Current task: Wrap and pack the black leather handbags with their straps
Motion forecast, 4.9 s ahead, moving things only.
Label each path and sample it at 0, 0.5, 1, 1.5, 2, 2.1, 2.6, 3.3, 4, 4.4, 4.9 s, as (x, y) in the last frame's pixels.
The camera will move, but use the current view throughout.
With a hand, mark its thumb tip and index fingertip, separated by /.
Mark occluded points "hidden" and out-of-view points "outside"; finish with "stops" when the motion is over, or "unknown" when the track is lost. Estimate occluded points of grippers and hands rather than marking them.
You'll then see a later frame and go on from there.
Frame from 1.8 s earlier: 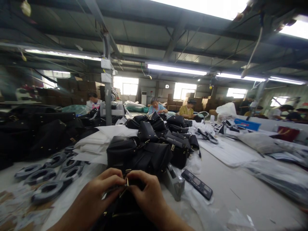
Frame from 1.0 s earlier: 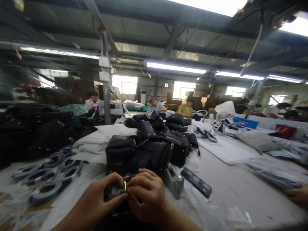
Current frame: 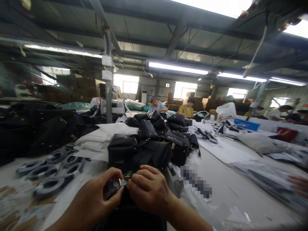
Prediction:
black leather handbag with gold clasp: (131, 213) (130, 211) (127, 212) (126, 215) (127, 216) (127, 217) (121, 222) (122, 226) (126, 223) (125, 224) (125, 219)
black strap partly wrapped in plastic: (116, 184) (113, 177) (112, 176) (109, 178) (106, 177) (107, 178) (109, 174) (108, 177) (100, 180) (98, 183) (104, 176)
left hand: (122, 188)/(121, 182) (113, 179)/(119, 169) (119, 179)/(119, 170) (118, 181)/(117, 170) (110, 177)/(116, 168) (108, 176)/(115, 170) (105, 172)/(114, 169) (103, 176)/(112, 177) (106, 182)/(110, 182) (106, 186)/(109, 186) (109, 172)/(110, 176)
right hand: (131, 185)/(129, 189) (127, 176)/(125, 177) (124, 178)/(121, 177) (120, 175)/(118, 175) (122, 171)/(121, 171) (121, 173)/(118, 171) (112, 183)/(113, 176) (115, 189)/(114, 193) (119, 185)/(109, 186) (123, 184)/(108, 188) (111, 180)/(112, 179)

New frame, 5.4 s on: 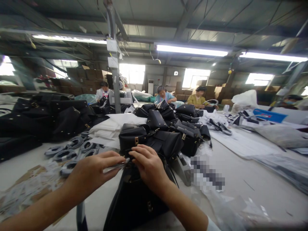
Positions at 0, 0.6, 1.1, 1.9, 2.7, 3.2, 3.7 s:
black leather handbag with gold clasp: (141, 200) (141, 196) (144, 192) (147, 187) (142, 194) (133, 194) (128, 193)
black strap partly wrapped in plastic: (117, 166) (117, 168) (127, 158) (139, 150) (129, 158) (118, 163) (116, 166)
left hand: (120, 167)/(124, 163) (126, 169)/(123, 164) (119, 166)/(117, 162) unknown
right hand: (134, 160)/(127, 154) (127, 163)/(125, 163) (145, 157)/(144, 153) (150, 157)/(142, 144) (147, 161)/(141, 163) (126, 164)/(121, 156) (125, 161)/(121, 158)

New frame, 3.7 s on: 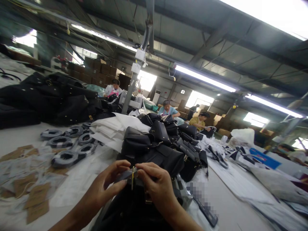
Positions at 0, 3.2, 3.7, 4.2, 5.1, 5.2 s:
black leather handbag with gold clasp: (136, 209) (145, 208) (148, 216) (142, 212) (145, 201) (147, 200)
black strap partly wrapped in plastic: (127, 174) (114, 163) (118, 163) (125, 176) (148, 166) (145, 171)
right hand: (137, 171)/(134, 167) (171, 175)/(165, 172) (168, 194)/(161, 166) (141, 189)/(142, 162) (161, 181)/(160, 158) (159, 176)/(156, 163)

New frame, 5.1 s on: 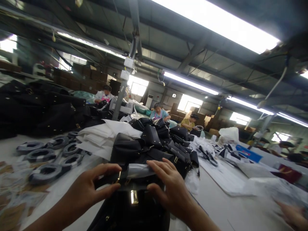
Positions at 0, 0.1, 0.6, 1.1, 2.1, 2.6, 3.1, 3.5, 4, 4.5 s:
black leather handbag with gold clasp: (131, 207) (132, 206) (132, 204) (127, 207) (119, 215) (117, 218) (124, 212) (121, 213) (116, 218) (121, 217)
black strap partly wrapped in plastic: (135, 171) (131, 177) (137, 180) (132, 178) (147, 170) (128, 165) (128, 169) (136, 176) (123, 187) (131, 171)
left hand: (119, 183)/(119, 170) (119, 186)/(119, 172) (111, 190)/(112, 176) (120, 188)/(118, 172) (121, 182)/(127, 178) (119, 162)/(126, 160) (120, 181)/(124, 177) (122, 180)/(125, 183) (125, 182)/(123, 179) (112, 168)/(120, 166)
right hand: (146, 184)/(146, 162) (145, 180)/(142, 167) (153, 189)/(152, 167) (120, 188)/(120, 174) (123, 191)/(122, 187) (121, 174)/(126, 180) (125, 163)/(126, 168) (124, 169)/(125, 173) (123, 181)/(119, 186) (118, 185)/(113, 180)

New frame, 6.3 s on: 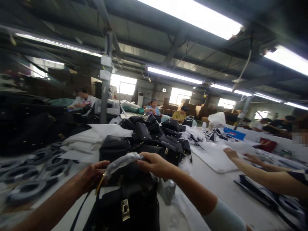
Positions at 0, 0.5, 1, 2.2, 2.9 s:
black leather handbag with gold clasp: (125, 205) (108, 211) (93, 217) (104, 215) (118, 211)
black strap partly wrapped in plastic: (121, 162) (113, 172) (89, 179) (110, 171) (128, 177)
right hand: (134, 163)/(137, 167) (113, 177)/(108, 158) (93, 191)/(84, 175) (110, 163)/(113, 162) (139, 164)/(139, 167)

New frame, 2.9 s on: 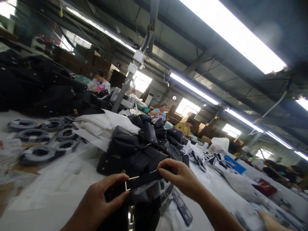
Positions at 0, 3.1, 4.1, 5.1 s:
black leather handbag with gold clasp: (130, 210) (108, 216) (100, 227) (125, 217)
black strap partly wrapped in plastic: (143, 179) (68, 195) (107, 190) (128, 203)
right hand: (159, 170)/(157, 172) (125, 198)/(116, 167) (114, 170)/(108, 160) (113, 189)/(112, 182)

